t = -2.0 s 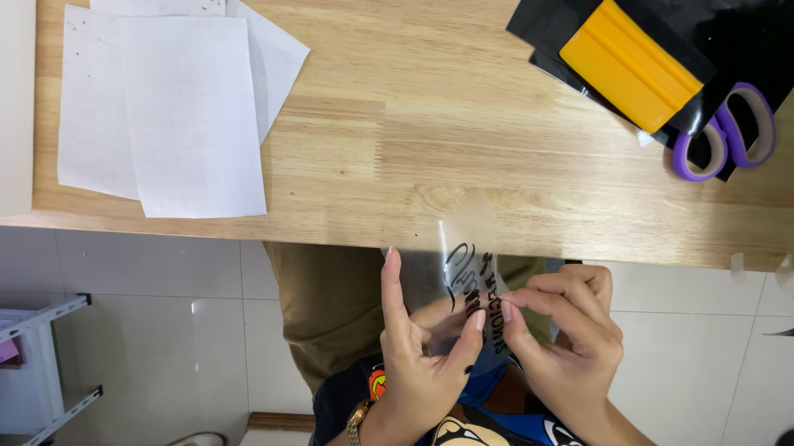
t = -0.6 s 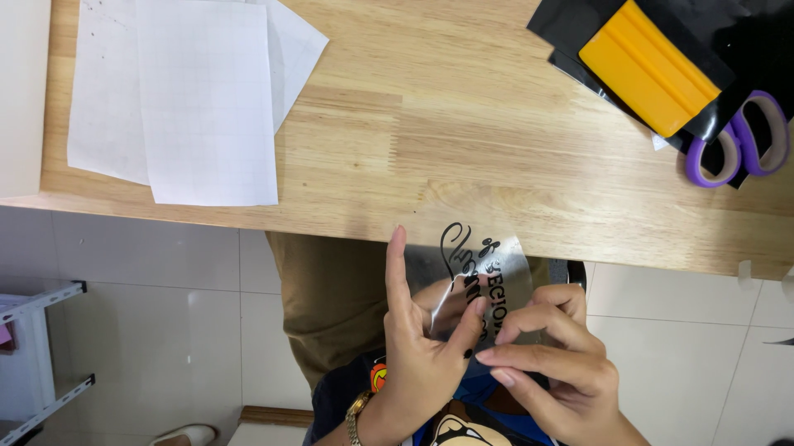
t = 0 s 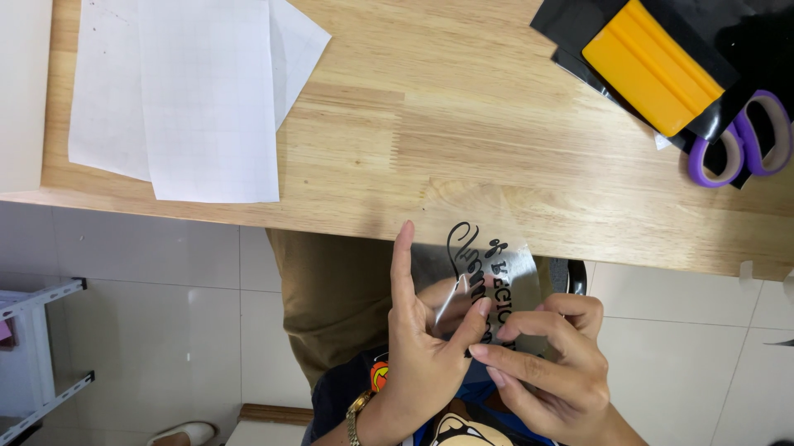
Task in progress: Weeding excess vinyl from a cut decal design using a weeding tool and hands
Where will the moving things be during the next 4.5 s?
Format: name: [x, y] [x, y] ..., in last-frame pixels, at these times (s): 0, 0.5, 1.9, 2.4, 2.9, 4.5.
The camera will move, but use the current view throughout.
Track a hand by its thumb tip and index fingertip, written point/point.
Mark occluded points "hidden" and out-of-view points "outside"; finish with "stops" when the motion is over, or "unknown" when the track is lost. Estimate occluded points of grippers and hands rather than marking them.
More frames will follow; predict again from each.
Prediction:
left hand: [487, 306]/[404, 228] [487, 305]/[405, 228] [488, 309]/[413, 233] [490, 307]/[414, 230] [490, 307]/[414, 227] [475, 321]/[407, 249]
right hand: [497, 356]/[477, 350] [495, 354]/[480, 346] [482, 349]/[475, 352] [493, 360]/[487, 342] [488, 348]/[477, 350] [474, 349]/[482, 330]

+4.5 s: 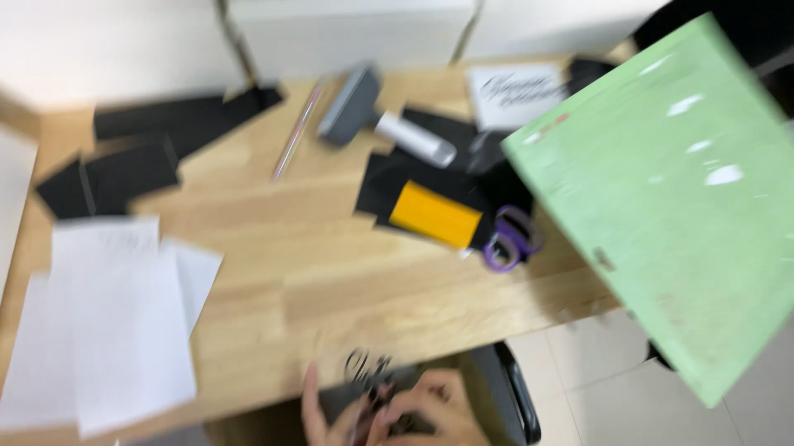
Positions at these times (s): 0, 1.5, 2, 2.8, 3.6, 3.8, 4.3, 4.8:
clear film with black vinyl lettering: [366, 382] hidden [383, 350] [370, 389] [358, 385] [362, 383] [360, 396] [353, 404]

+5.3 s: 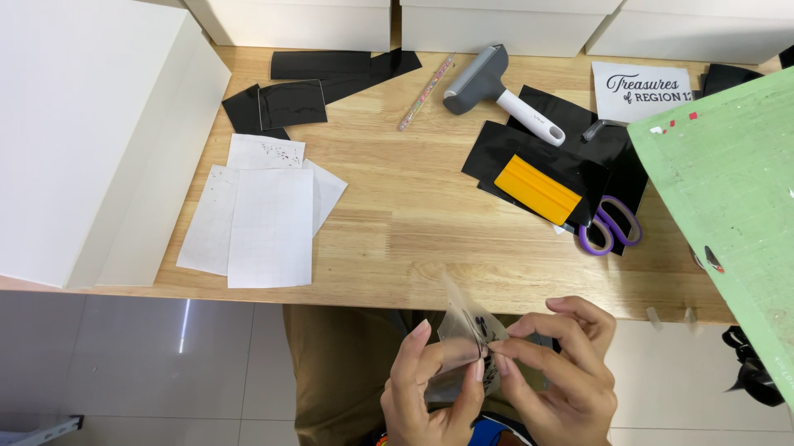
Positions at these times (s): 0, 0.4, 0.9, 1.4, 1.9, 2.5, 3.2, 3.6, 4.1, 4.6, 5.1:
clear film with black vinyl lettering: [469, 339] [470, 332] [471, 327] [474, 328] [471, 327] [469, 319] [465, 317] [467, 316] [470, 315] [466, 312] [462, 314]
left hand: [481, 364]/[426, 323] [462, 356]/[402, 312] [462, 354]/[403, 310] [465, 354]/[407, 310] [463, 354]/[406, 309] [460, 348]/[400, 307] [470, 351]/[413, 317] [468, 351]/[410, 314] [470, 355]/[413, 331] [465, 356]/[405, 330] [462, 354]/[400, 316]
right hand: [498, 348]/[493, 346] [514, 348]/[504, 347] [527, 382]/[524, 379] [533, 386]/[530, 389] [534, 391]/[536, 381] [510, 412]/[526, 360] [471, 413]/[508, 336] [479, 406]/[524, 331] [488, 390]/[516, 406] [476, 400]/[496, 414] [501, 423]/[512, 419]

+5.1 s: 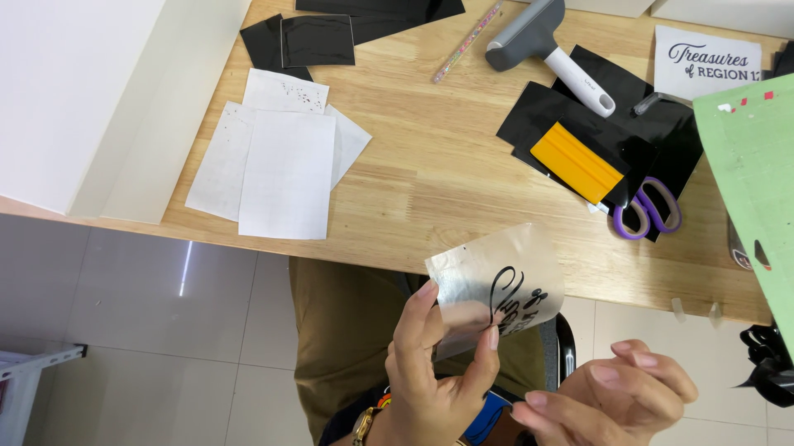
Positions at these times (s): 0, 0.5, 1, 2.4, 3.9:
clear film with black vinyl lettering: [499, 290] [517, 301] [513, 300] stops
left hand: [491, 332]/[432, 286] [511, 348]/[463, 322] [509, 342]/[450, 299] [497, 336]/[439, 288] [504, 332]/[451, 278]
right hand: [523, 406]/[532, 402] [502, 432]/[582, 377] [511, 414]/[575, 346] [577, 429]/[608, 427] [513, 408]/[581, 373]

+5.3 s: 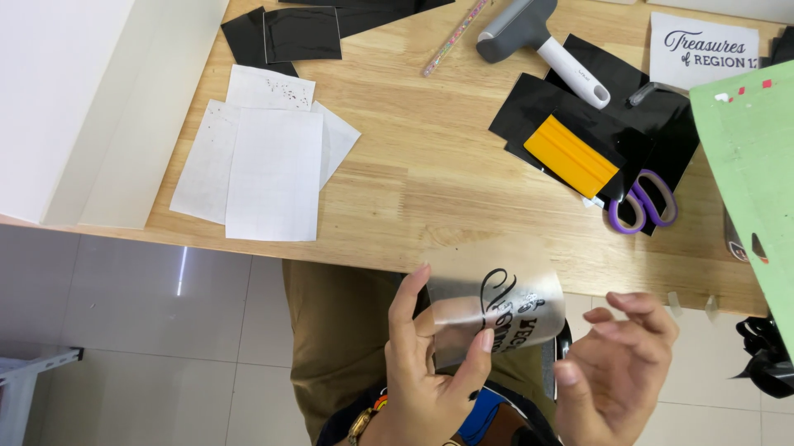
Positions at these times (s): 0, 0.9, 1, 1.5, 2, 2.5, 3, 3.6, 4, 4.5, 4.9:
clear film with black vinyl lettering: [496, 302] [484, 304] [481, 302] [478, 302] [478, 305] [479, 294] [468, 287] [470, 288] [473, 293] stops
left hand: [487, 335]/[424, 268] [485, 341]/[413, 283] [487, 342]/[419, 293] [487, 339]/[466, 340] [489, 340]/[452, 324] [474, 330]/[426, 310] [470, 317]/[409, 274] [467, 318]/[403, 267] [473, 323]/[403, 265] [481, 331]/[425, 296] [480, 327]/[481, 342]
right hand: [564, 361]/[604, 328] [514, 324]/[515, 327] [514, 324]/[513, 325] [508, 316]/[507, 323] [511, 324]/[506, 327] [530, 320]/[525, 320] [481, 360]/[475, 362] [472, 359]/[488, 345] [502, 317]/[504, 316] stops

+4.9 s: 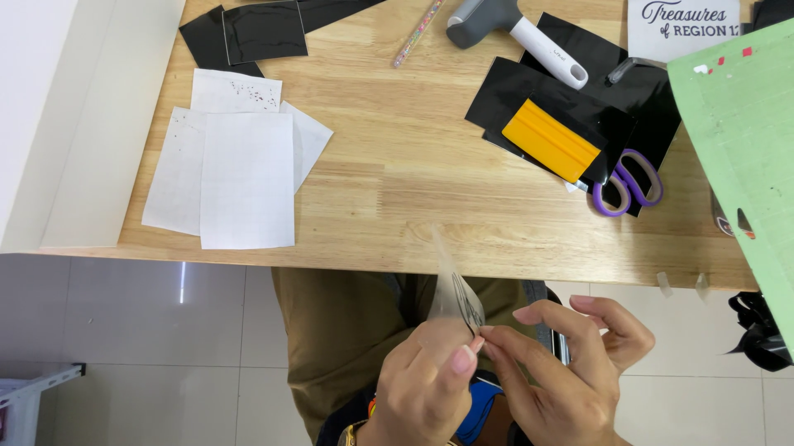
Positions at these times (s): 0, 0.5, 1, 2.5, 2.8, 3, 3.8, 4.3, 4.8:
clear film with black vinyl lettering: [457, 305] [450, 311] [445, 307] [469, 307] [477, 314] [470, 312] [459, 314] [437, 287] [426, 280]
left hand: [468, 334]/[464, 358] [472, 341]/[446, 339] [460, 337]/[420, 323] [459, 345]/[391, 276] [462, 346]/[394, 277] [470, 349]/[398, 285] [466, 344]/[455, 358] [449, 329]/[404, 308] [445, 323]/[397, 314]
right hand: [491, 326]/[490, 327] [490, 323]/[489, 329] [510, 313]/[507, 321] [534, 320]/[544, 311] [520, 319]/[523, 319] [519, 309]/[518, 311] [509, 306]/[504, 316] [513, 341]/[505, 338] [465, 377]/[462, 374]

